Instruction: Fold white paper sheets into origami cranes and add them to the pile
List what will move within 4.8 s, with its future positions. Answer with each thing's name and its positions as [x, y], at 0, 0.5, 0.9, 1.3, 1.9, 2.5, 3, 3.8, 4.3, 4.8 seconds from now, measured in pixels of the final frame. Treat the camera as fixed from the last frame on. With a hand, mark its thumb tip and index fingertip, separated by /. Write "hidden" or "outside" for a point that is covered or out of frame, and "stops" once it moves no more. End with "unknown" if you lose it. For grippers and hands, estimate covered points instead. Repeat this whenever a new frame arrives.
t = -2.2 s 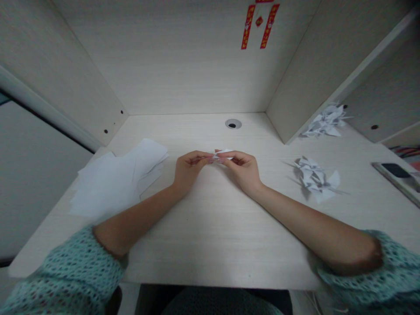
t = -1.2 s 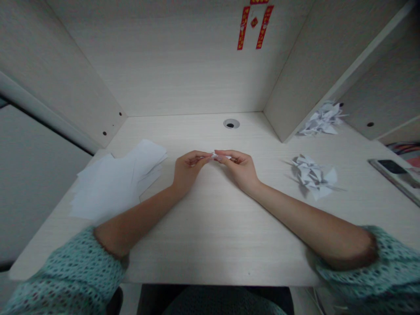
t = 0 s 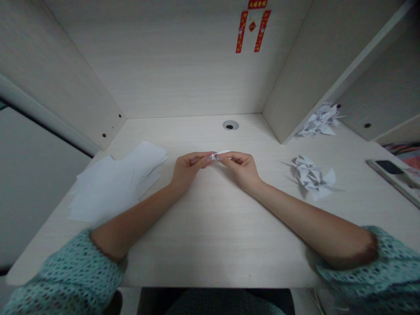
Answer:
left hand: [211, 157]/[212, 152] [209, 155]/[211, 156] [210, 156]/[211, 157] [209, 156]/[211, 157] [208, 155]/[209, 157] [208, 157]/[209, 161] [211, 159]/[211, 155] stops
right hand: [218, 157]/[217, 157] [219, 158]/[217, 156] [220, 158]/[218, 155] [219, 160]/[217, 157] [218, 160]/[216, 156] [218, 157]/[217, 154] [216, 161]/[216, 157] [218, 157]/[217, 156] [217, 159]/[229, 157] [220, 154]/[235, 158]

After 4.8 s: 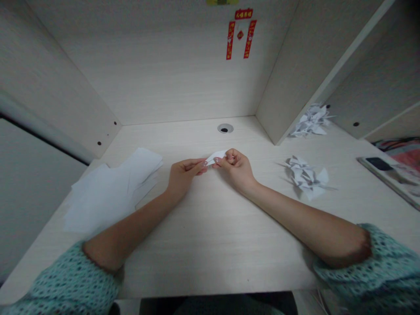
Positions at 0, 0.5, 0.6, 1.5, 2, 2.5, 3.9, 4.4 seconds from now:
partly folded white paper crane: [215, 157] [215, 156] [214, 156] [218, 158] [219, 158] [220, 159] [212, 164] [204, 160]
left hand: [206, 163]/[206, 159] [212, 169]/[211, 167] [212, 168]/[211, 169] [215, 170]/[213, 173] [213, 171]/[207, 177] [214, 173]/[207, 179] [208, 166]/[208, 169] [202, 162]/[203, 166]
right hand: [215, 159]/[230, 161] [218, 158]/[228, 146] [217, 159]/[225, 144] unknown

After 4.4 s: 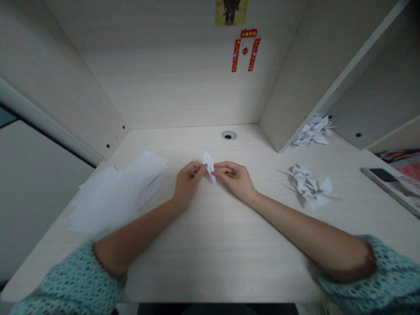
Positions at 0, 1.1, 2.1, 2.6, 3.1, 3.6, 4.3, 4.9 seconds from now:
left hand: [207, 167]/[207, 171] [213, 174]/[216, 171] [214, 175]/[212, 163] [214, 173]/[210, 161] [213, 172]/[207, 157] [213, 172]/[210, 175] [212, 170]/[209, 163] [212, 168]/[209, 177]

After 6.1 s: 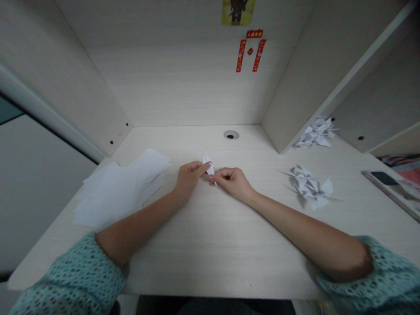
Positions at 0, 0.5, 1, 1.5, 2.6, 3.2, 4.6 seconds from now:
partly folded white paper crane: [209, 167] [209, 167] [207, 168] [207, 168] [206, 168] [210, 175] [214, 174]
left hand: [211, 163]/[208, 175] [212, 163]/[210, 173] [209, 162]/[209, 169] [210, 161]/[209, 168] [207, 159]/[209, 165] [211, 164]/[211, 171] [214, 168]/[216, 173]
right hand: [209, 177]/[211, 185] [209, 179]/[211, 187] [208, 180]/[209, 188] [208, 181]/[210, 190] [213, 175]/[212, 173] [214, 182]/[208, 173] [212, 177]/[213, 175]

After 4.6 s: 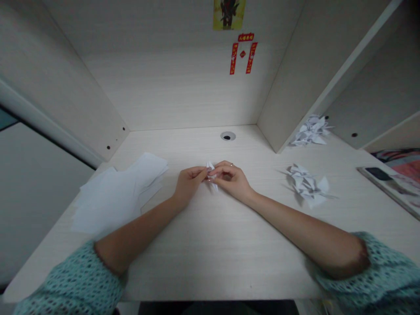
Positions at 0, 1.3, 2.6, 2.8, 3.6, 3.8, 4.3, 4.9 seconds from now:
partly folded white paper crane: [212, 176] [212, 176] [211, 176] [212, 177] [211, 178] [211, 178] [210, 175] [215, 166]
right hand: [209, 179]/[210, 176] [210, 178]/[211, 179] [210, 180]/[217, 170] [210, 180]/[218, 170] [210, 179]/[222, 174] [209, 178]/[215, 173] [209, 180]/[218, 172] [218, 169]/[218, 168]

